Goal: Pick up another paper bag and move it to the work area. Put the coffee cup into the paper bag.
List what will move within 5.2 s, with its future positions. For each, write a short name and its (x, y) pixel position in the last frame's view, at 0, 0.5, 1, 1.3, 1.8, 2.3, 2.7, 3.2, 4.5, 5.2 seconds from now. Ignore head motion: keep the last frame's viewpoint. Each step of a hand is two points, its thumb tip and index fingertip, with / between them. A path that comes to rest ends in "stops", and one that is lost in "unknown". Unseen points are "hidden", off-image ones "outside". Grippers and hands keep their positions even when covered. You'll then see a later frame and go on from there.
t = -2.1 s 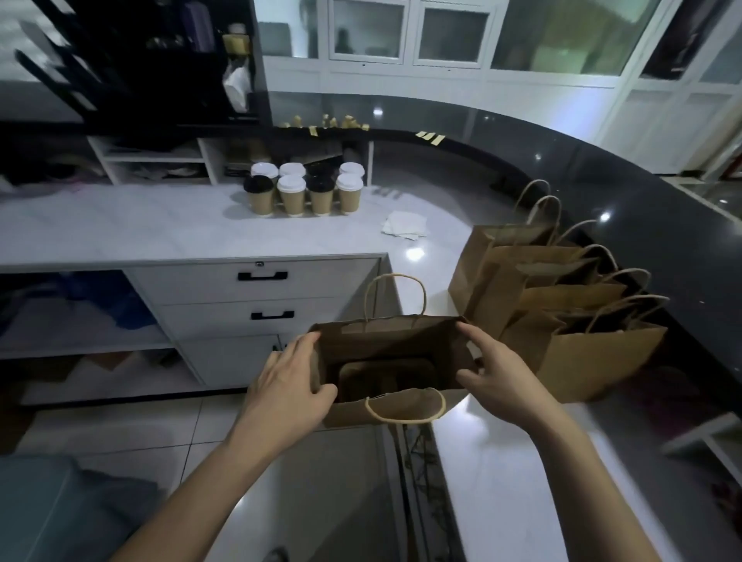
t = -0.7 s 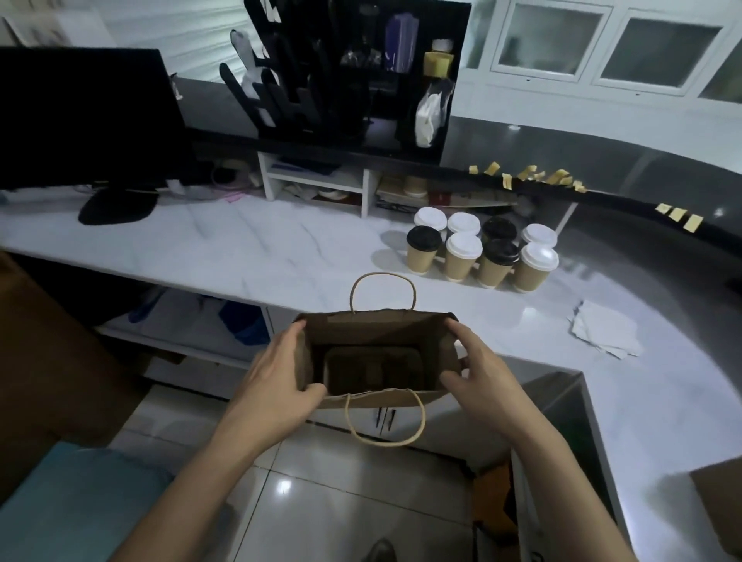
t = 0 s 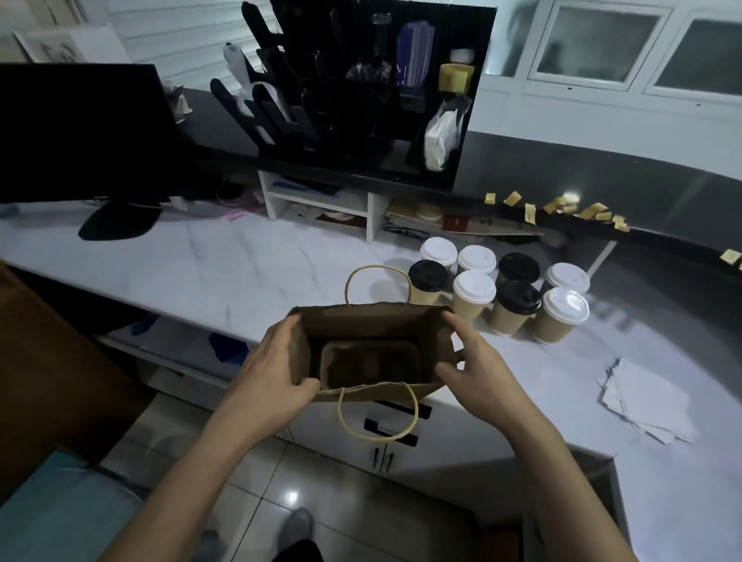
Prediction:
brown paper bag with handles: (371, 353) (356, 300) (340, 250) (339, 247) (336, 245) (338, 249) (339, 249) (339, 245) (335, 240) (333, 236)
paper coffee cup with black lid: (427, 284) (427, 284) (427, 284) (427, 284) (427, 284) (427, 284) (421, 285) (422, 245) (334, 237) (324, 250)
left hand: (313, 379)/(304, 309) (304, 305)/(295, 256) (301, 245)/(297, 209) (306, 237)/(308, 204) (306, 239)/(307, 204) (307, 242)/(307, 207) (308, 243)/(307, 206) (310, 241)/(308, 204) (308, 237)/(309, 201) (307, 234)/(309, 201)
right hand: (441, 364)/(442, 310) (413, 310)/(413, 267) (389, 255)/(395, 225) (386, 245)/(394, 220) (382, 233)/(388, 215) (409, 259)/(441, 254) (403, 276)/(431, 266) (397, 239)/(434, 219) (331, 246)/(331, 212) (329, 257)/(318, 230)

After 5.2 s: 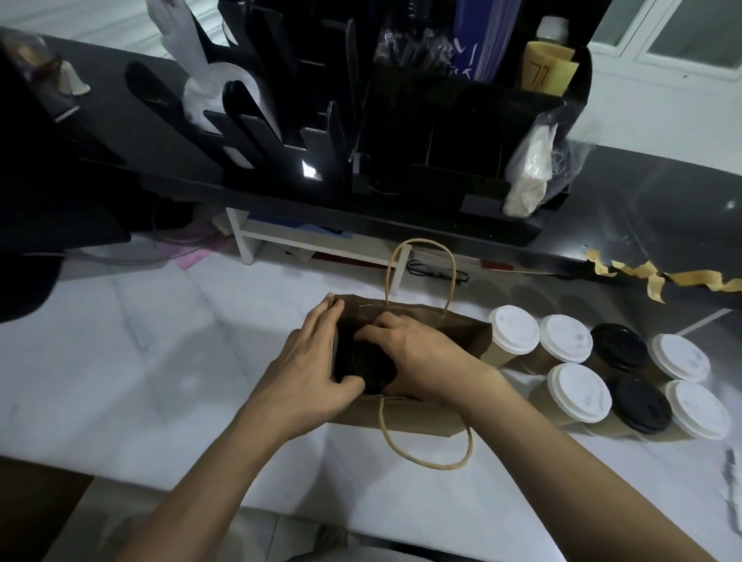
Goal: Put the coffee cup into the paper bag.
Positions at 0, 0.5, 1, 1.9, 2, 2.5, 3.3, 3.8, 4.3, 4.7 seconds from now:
paper coffee cup with black lid: (369, 364) (362, 368) (353, 367) (369, 369) stops
paper coffee cup with white lid: (507, 336) (507, 336) (507, 336) (507, 336) (507, 336) (505, 334) (506, 336) (547, 299) (462, 335) (425, 351)
right hand: (379, 378)/(353, 329) (374, 383)/(353, 340) (356, 382)/(339, 345) (488, 318)/(478, 314) (509, 312)/(500, 312) (500, 342)/(519, 302) (493, 347)/(524, 308) (541, 310)/(578, 262) (475, 355)/(480, 284) (429, 365)/(445, 302)

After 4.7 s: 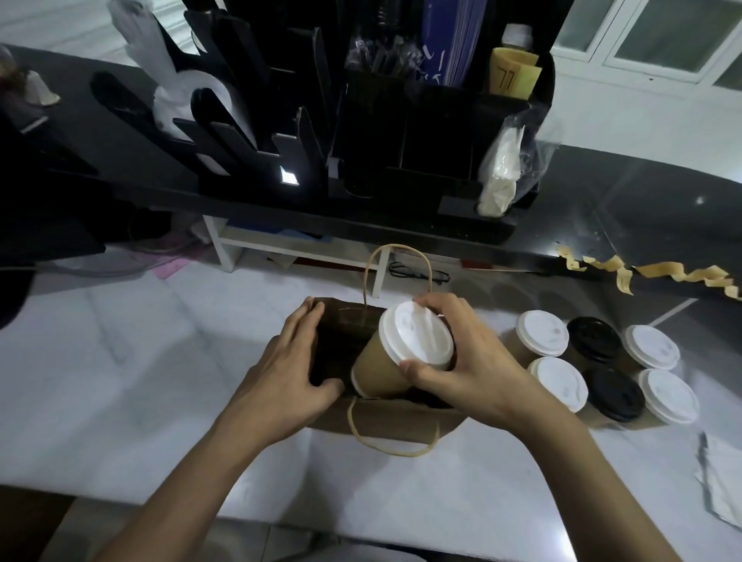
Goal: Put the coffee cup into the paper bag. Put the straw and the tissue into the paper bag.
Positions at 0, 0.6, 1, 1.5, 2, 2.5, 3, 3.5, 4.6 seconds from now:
paper coffee cup with white lid: (401, 350) (418, 361) (411, 367) (403, 371) (406, 377) (401, 381) (410, 379) stops
left hand: (342, 379)/(323, 296) (342, 374)/(326, 293) (342, 372)/(325, 292) (342, 371)/(325, 293) (341, 372)/(326, 291) (340, 372)/(327, 292) (341, 373)/(328, 294) (338, 367)/(327, 294) (326, 330)/(325, 284)
right hand: (406, 364)/(420, 302) (417, 384)/(409, 315) (417, 375)/(401, 329) (414, 375)/(392, 331) (415, 380)/(393, 340) (415, 367)/(402, 352) (414, 381)/(400, 337) (471, 355)/(472, 342) (479, 333)/(468, 346)

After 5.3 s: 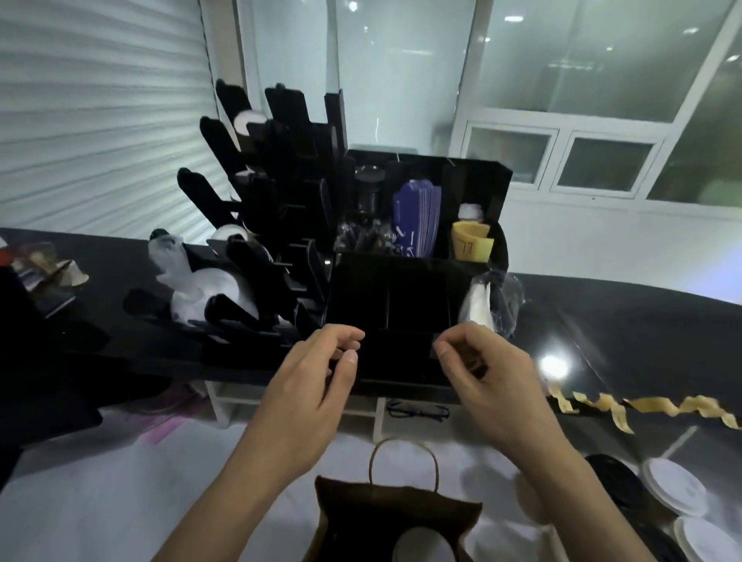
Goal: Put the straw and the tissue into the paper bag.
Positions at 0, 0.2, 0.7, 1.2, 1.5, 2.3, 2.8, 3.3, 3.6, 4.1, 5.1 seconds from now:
dark wrapped straw: hidden hidden hidden hidden hidden (381, 232) (383, 216) (381, 222) (391, 216) (388, 195) (417, 301)
left hand: (352, 354)/(366, 335) (376, 311)/(387, 297) (384, 274)/(390, 264) (376, 284)/(382, 275) (378, 287)/(382, 277) (379, 290)/(383, 278) (379, 292)/(385, 281) (377, 296)/(385, 288) (378, 295)/(386, 288) (386, 282)/(394, 272) (401, 342)/(409, 344)
right hand: (444, 350)/(437, 355) (425, 301)/(420, 304) (386, 248)/(386, 240) (383, 240)/(382, 240) (384, 236)/(385, 233) (387, 214)/(387, 213) (390, 202)/(392, 198) (395, 212)/(392, 199) (408, 191)/(403, 170) (431, 148)/(428, 122) (434, 274)/(431, 253)

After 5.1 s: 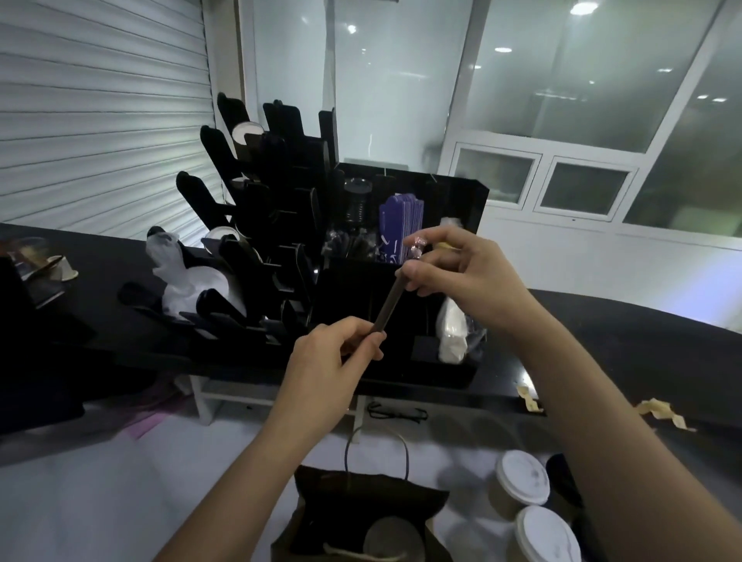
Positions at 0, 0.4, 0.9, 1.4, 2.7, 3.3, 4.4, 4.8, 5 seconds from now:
brown paper bag with handles: (364, 521) (364, 521) (364, 521) outside (362, 540) (384, 543) stops
dark wrapped straw: (393, 298) (415, 317) (466, 392) (404, 476) hidden hidden hidden hidden hidden
left hand: (377, 334)/(385, 336) (380, 363)/(391, 357) (333, 474)/(336, 476) (336, 545)/(338, 487) (338, 552)/(333, 449) (348, 529)/(341, 448) (347, 529)/(343, 509) (338, 545)/(342, 502) (337, 538)/(342, 504)
right hand: (409, 273)/(407, 255) (427, 311)/(421, 304) (490, 375)/(484, 369) (416, 470)/(412, 464) (381, 493)/(379, 492) (451, 517)/(456, 507) (461, 528)/(446, 524) (450, 541)/(445, 521) (447, 544)/(445, 520)

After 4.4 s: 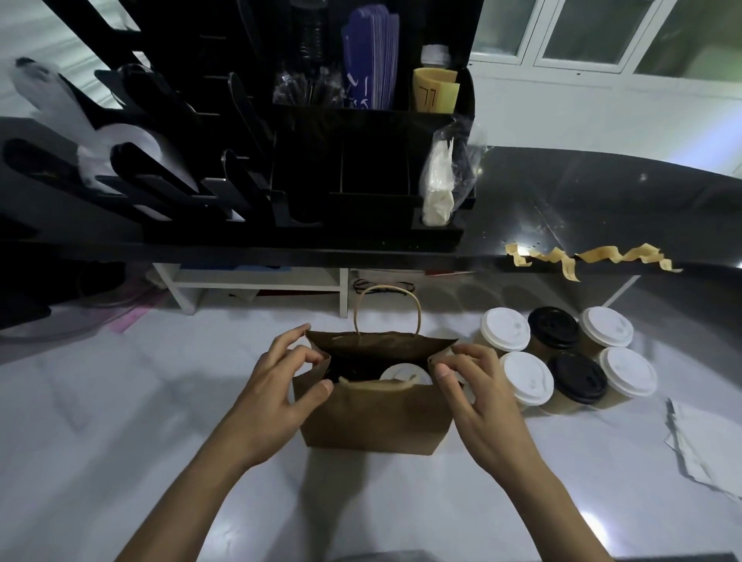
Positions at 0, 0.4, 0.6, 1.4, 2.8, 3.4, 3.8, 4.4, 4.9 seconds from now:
left hand: (333, 380)/(328, 365) (326, 395)/(327, 360) (325, 389)/(327, 362) (354, 346)/(363, 338) outside outside (722, 448)/(735, 453) (738, 445)/(737, 450) (736, 448)/(736, 452)
right hand: (444, 368)/(430, 368) (433, 381)/(429, 366) (431, 384)/(428, 365) (497, 400)/(493, 383) outside (724, 473)/(731, 468) (737, 481)/(734, 481) outside outside

